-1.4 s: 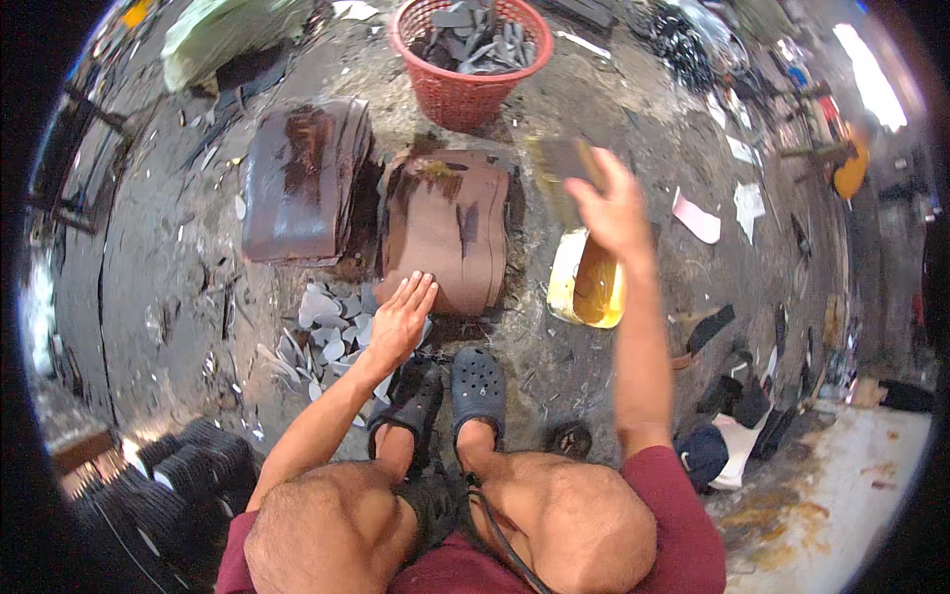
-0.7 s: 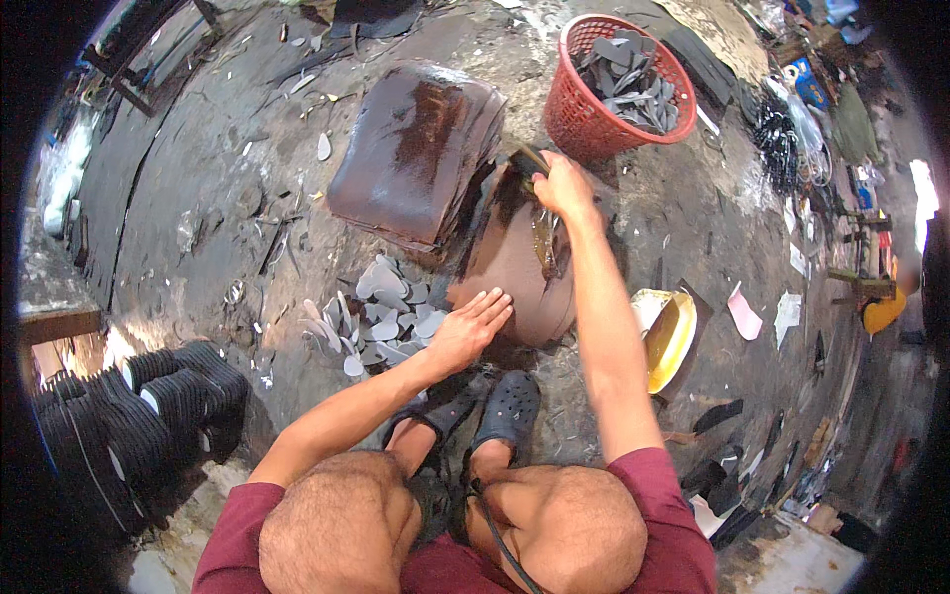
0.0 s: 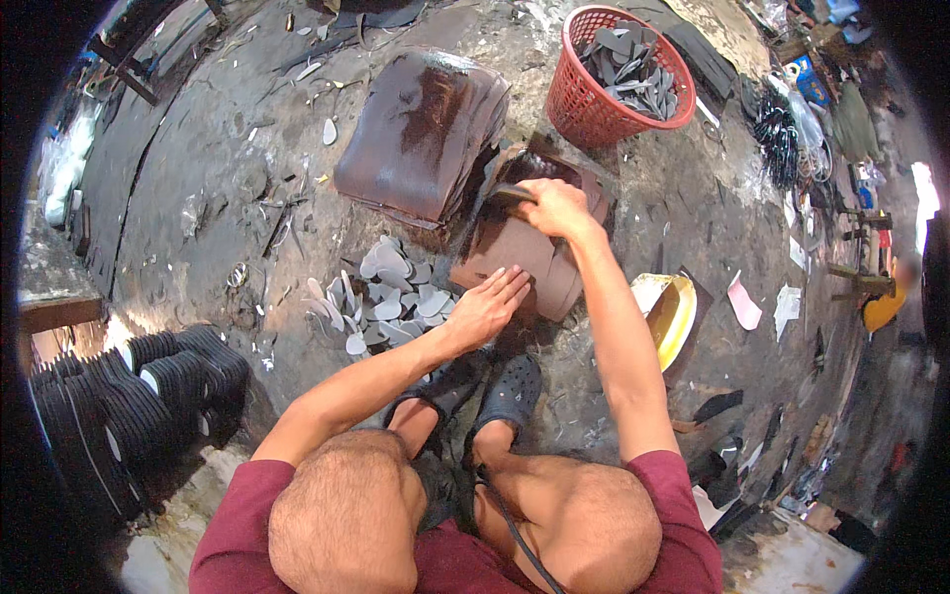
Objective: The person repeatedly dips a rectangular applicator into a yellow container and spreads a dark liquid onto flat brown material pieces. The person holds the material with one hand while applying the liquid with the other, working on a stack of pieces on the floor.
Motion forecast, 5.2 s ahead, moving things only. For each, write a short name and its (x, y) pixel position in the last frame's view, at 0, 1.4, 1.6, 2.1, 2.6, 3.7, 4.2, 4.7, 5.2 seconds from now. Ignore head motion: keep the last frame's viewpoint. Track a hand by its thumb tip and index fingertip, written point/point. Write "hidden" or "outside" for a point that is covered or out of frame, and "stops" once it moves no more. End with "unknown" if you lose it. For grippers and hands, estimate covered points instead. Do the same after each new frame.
dark rectangular glue applicator: (508, 195) (668, 184) (574, 191) (572, 200) (573, 217) (536, 240) (526, 222) (506, 304) (641, 255)
flat brown sheet: (527, 242) (522, 229) (522, 229) (518, 233) (524, 226) (532, 227) (526, 237) (528, 223) (541, 223)
left hand: (503, 311)/(525, 283) (517, 307)/(544, 284) (512, 318)/(534, 297) (501, 321)/(527, 298) (513, 302)/(537, 278) (460, 288)/(447, 252) (446, 287)/(442, 261) (440, 281)/(446, 263) (512, 245)/(501, 240)
right hand: (525, 210)/(515, 193) (662, 199)/(670, 169) (594, 211)/(581, 185) (599, 211)/(579, 197) (582, 236)/(591, 215) (549, 262)/(537, 241) (545, 239)/(532, 219) (510, 323)/(498, 300) (639, 268)/(642, 266)

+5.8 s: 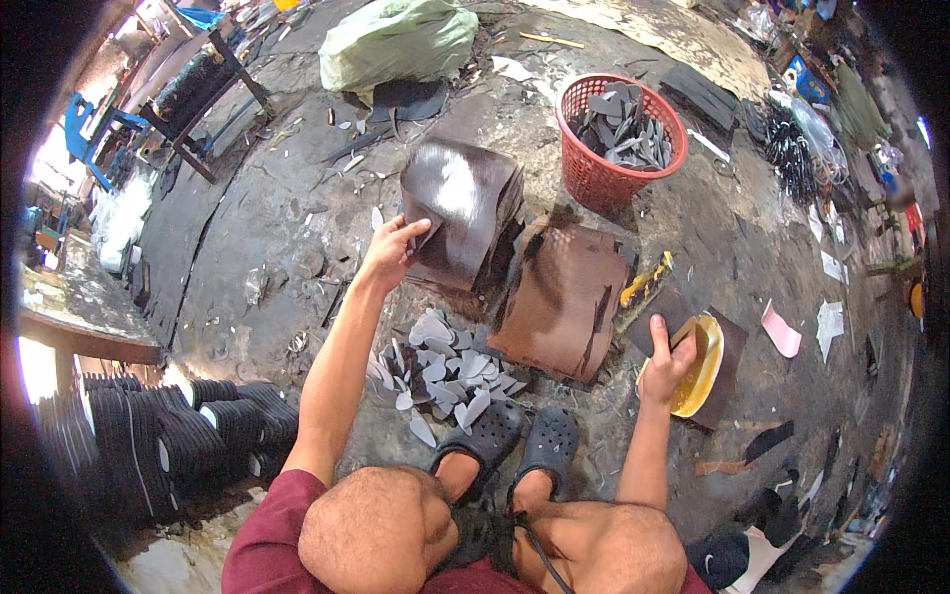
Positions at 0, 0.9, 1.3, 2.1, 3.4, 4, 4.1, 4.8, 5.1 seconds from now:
dark rectangular glue applicator: (655, 310) (573, 265) (575, 225) (529, 288) (653, 246) (557, 255) (558, 266) (610, 245) (580, 314)
left hand: (428, 220)/(431, 214) (529, 374)/(551, 348) (527, 375)/(551, 350) (544, 375)/(563, 347) (565, 367)/(592, 340) (541, 374)/(565, 352) (537, 373)/(562, 352) (549, 360)/(572, 331) (532, 354)/(547, 330)
right hand: (659, 317)/(664, 314) (568, 299)/(574, 273) (580, 243)/(587, 223) (557, 292)/(536, 282) (648, 267)/(654, 240) (579, 257)/(557, 251) (575, 268)/(553, 266) (617, 267)/(621, 248) (598, 327)/(589, 312)

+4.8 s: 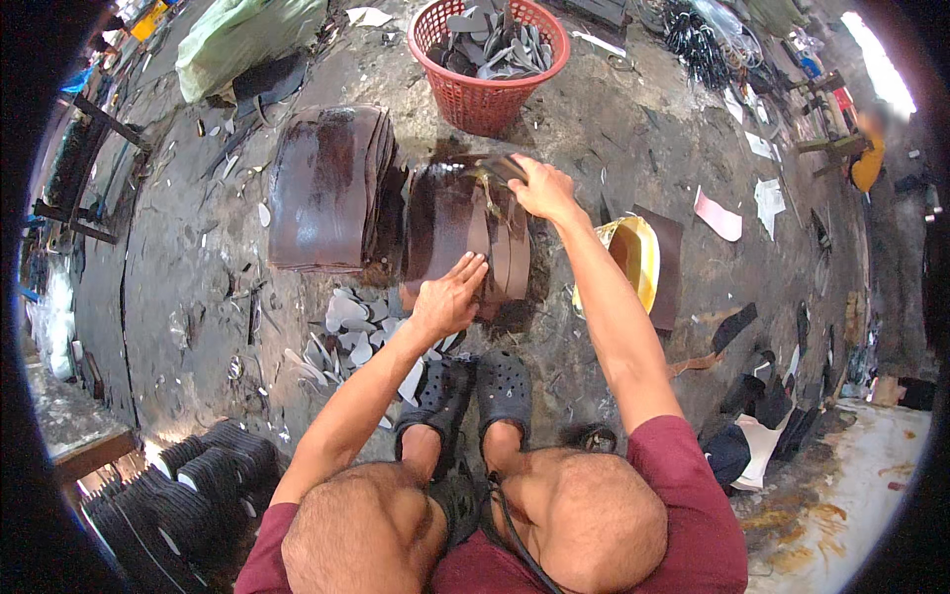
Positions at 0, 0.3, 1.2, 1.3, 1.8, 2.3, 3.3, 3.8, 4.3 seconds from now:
dark rectangular glue applicator: (500, 166) (487, 248) (473, 154) (468, 169) (462, 293) (479, 278) (604, 230) (657, 242) (648, 264)
flat brown sheet: (460, 235) (464, 233) (464, 233) (464, 236) (463, 230) (460, 228) (323, 183) (319, 194) (319, 194)
left hand: (469, 304)/(484, 268) (448, 305)/(455, 276) (450, 316)/(449, 284) (418, 311)/(403, 285) (406, 312)/(402, 295) (420, 283)/(410, 273) (298, 191)/(297, 185) (436, 318)/(427, 278) (428, 309)/(444, 278)
right hand: (513, 188)/(513, 166) (510, 256)/(495, 243) (489, 169)/(470, 151) (490, 180)/(470, 162) (477, 310)/(455, 296) (499, 298)/(494, 270) (602, 246)/(612, 236) (654, 245)/(669, 235) (652, 262)/(665, 251)

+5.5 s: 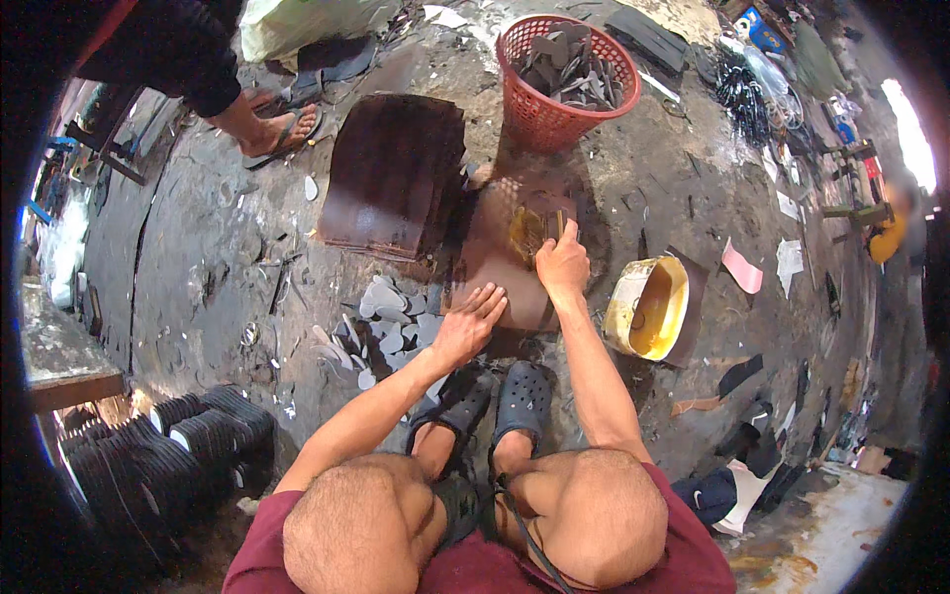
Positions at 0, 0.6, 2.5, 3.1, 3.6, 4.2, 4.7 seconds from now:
dark rectangular glue applicator: (552, 227) (556, 207) (464, 283) (587, 178) (510, 203) (549, 213) (546, 207)
flat brown sheet: (512, 252) (511, 256) (516, 250) (512, 246) (499, 255) stops
left hand: (483, 326)/(503, 300) (487, 329)/(508, 304) (516, 374)/(538, 356) (523, 316)/(541, 289) (501, 333)/(514, 307) (498, 336)/(511, 306) (490, 337)/(503, 305)
right hand: (544, 243)/(566, 224) (549, 229)/(564, 212) (484, 302)/(473, 291) (584, 197)/(587, 180) (535, 217)/(508, 205) (574, 223)/(551, 213) (571, 217)/(552, 199)

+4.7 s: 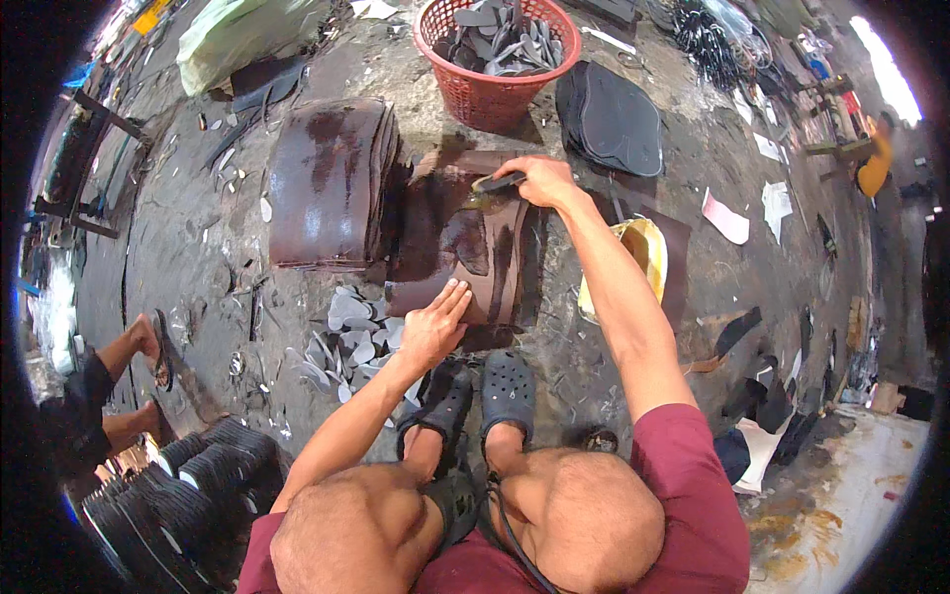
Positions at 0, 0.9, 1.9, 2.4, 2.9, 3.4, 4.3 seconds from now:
dark rectangular glue applicator: (499, 183) (499, 216) (486, 257) (467, 149) (448, 272) (559, 234) (593, 220)
flat brown sheet: (450, 242) (446, 224) (449, 217) (459, 224) (459, 215) (457, 221) (337, 177)
left hand: (461, 327)/(468, 293) (458, 309)/(471, 275) (397, 286)/(381, 273) (396, 289)/(390, 276) (395, 289)/(382, 276) (441, 262)/(401, 248) (296, 255)/(256, 258)
right hand: (527, 189)/(504, 174) (519, 224)/(498, 206) (502, 268)/(490, 248) (484, 159)/(464, 145) (469, 285)/(448, 272) (555, 258)/(562, 226) (587, 230)/(596, 224)

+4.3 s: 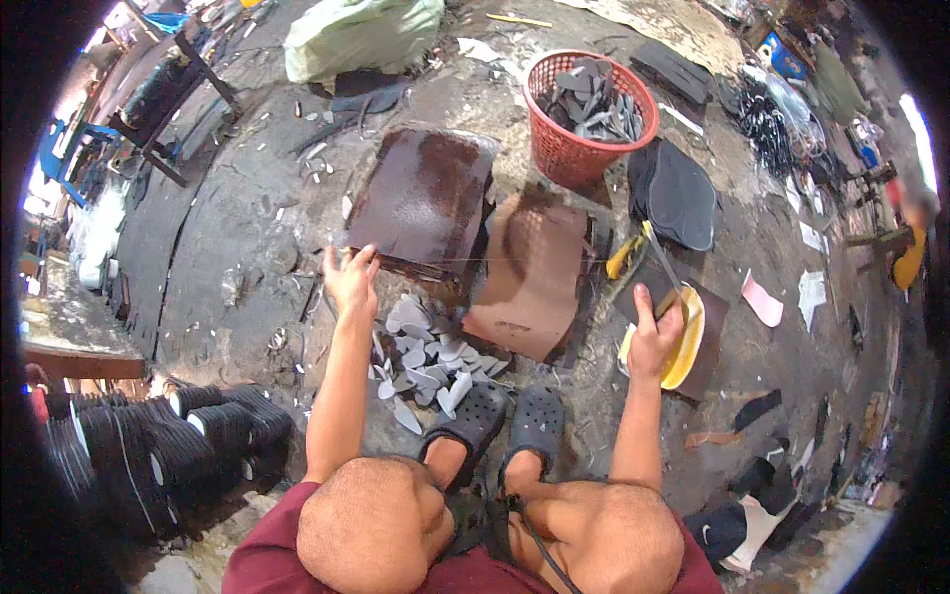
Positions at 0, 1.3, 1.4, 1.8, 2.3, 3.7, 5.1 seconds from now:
dark rectangular glue applicator: (646, 278) (512, 211) (480, 271) (512, 243) (491, 281) (575, 232) (549, 204)
left hand: (372, 255)/(330, 248) (506, 355)/(530, 332) (504, 354)/(528, 330) (513, 339)/(533, 316) (534, 371)/(554, 351) (516, 350)/(543, 318) (470, 321)/(464, 301)
right hand: (640, 285)/(647, 282) (527, 232)/(516, 218) (510, 265)/(488, 258) (532, 254)/(515, 239) (515, 289)/(504, 277) (588, 248)/(573, 236) (557, 226)/(540, 204)

